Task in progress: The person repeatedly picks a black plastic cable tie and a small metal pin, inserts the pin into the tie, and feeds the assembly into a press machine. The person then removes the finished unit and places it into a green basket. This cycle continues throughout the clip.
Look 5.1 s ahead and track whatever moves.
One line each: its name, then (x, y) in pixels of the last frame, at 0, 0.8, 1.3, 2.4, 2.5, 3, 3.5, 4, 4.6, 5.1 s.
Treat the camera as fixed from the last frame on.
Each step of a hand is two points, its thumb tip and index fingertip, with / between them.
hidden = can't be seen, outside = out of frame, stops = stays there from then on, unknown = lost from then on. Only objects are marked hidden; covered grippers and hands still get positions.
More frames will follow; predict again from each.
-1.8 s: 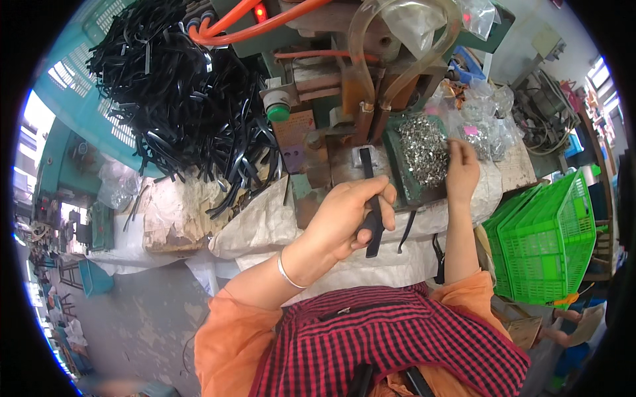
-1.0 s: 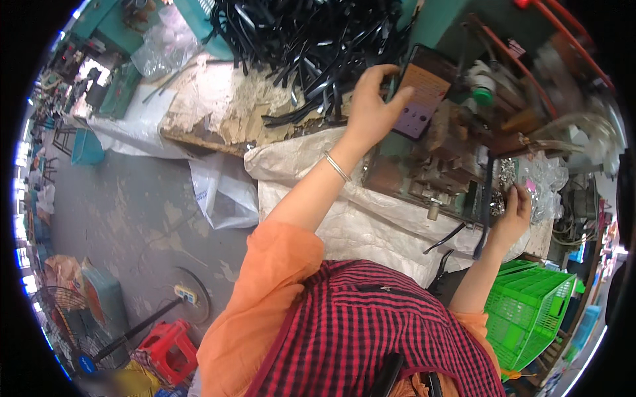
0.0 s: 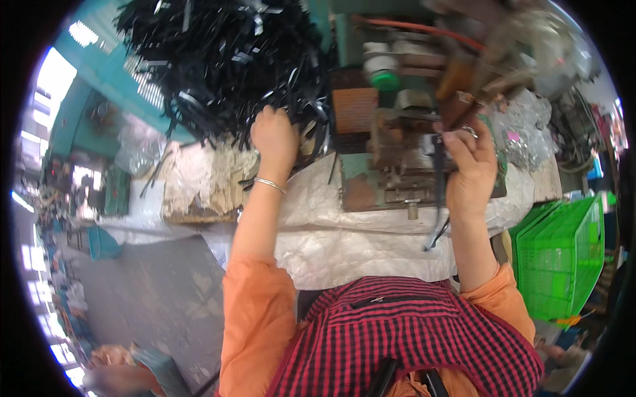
black plastic eyeglass temple: hidden (426, 197) (437, 189) (426, 190) (426, 190) (440, 203) (461, 230) stops
black plastic eyeglass temple: hidden hidden hidden hidden (293, 120) (384, 173) (431, 193) stops
left hand: (291, 126)/(283, 119) (447, 214)/(448, 202) (448, 210)/(450, 196) (296, 121)/(295, 119) (299, 125)/(297, 122) (391, 182)/(388, 175) (437, 192)/(444, 187) (256, 141)/(256, 131) (273, 107)/(267, 107) (322, 131)/(319, 128)
right hand: (447, 137)/(461, 112) (476, 170)/(484, 166) (462, 146)/(466, 142) (450, 143)/(455, 130) (448, 143)/(455, 127) (440, 144)/(451, 114) (474, 157)/(477, 150) (485, 154)/(486, 147) (484, 177)/(487, 166) (439, 138)/(451, 116)

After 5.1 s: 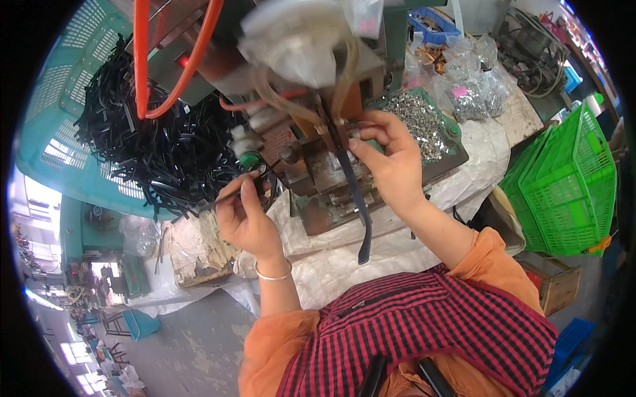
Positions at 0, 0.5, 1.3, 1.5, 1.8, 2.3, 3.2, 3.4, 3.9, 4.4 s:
black plastic eyeglass temple: (359, 200) (407, 233) stops
black plastic eyeglass temple: (241, 189) (359, 201) (361, 202) (361, 202) (361, 202) (358, 201) (422, 234) stops
black plastic eyeglass temple: hidden hidden hidden hidden (233, 175) (234, 193) (353, 199) (361, 196) stops
black plastic eyeglass temple: hidden hidden hidden hidden hidden hidden hidden hidden (238, 199) (236, 178)
left hand: (247, 185)/(245, 183) (371, 201)/(369, 197) (224, 181)/(215, 189) (245, 181)/(236, 189) (239, 176)/(234, 178) (250, 183)/(244, 181) (359, 225)/(358, 219) (222, 226)/(212, 223) (226, 186)/(225, 188) (237, 182)/(237, 180)
right hand: (350, 144)/(355, 117) (407, 141)/(408, 126) (410, 127)/(414, 126) (432, 137)/(434, 131) (416, 149)/(413, 139) (348, 145)/(353, 115) (424, 130)/(424, 127) (443, 124)/(441, 118) (447, 145)/(446, 137) (337, 144)/(343, 119)

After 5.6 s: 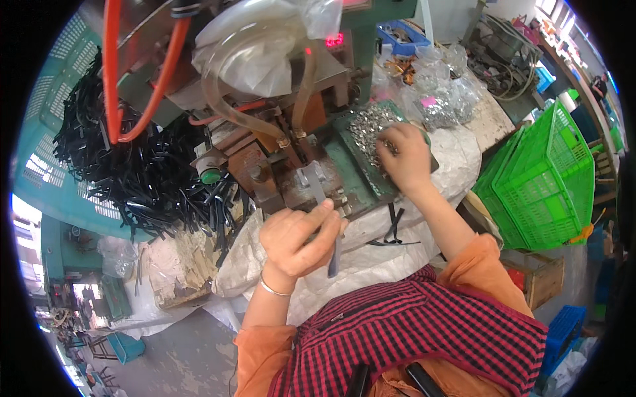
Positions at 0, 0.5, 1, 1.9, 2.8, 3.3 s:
black plastic eyeglass temple: hidden hidden hidden (264, 262) (334, 218) (334, 218)
left hand: (340, 219)/(337, 216) (231, 245)/(225, 242) (213, 194)/(213, 192) (288, 220)/(290, 220) (176, 257)/(174, 251) (201, 205)/(198, 199)
right hand: (380, 147)/(381, 140) (406, 139)/(407, 127) (412, 149)/(411, 141) (320, 189)/(319, 139) (388, 139)/(385, 131) (420, 158)/(420, 152)

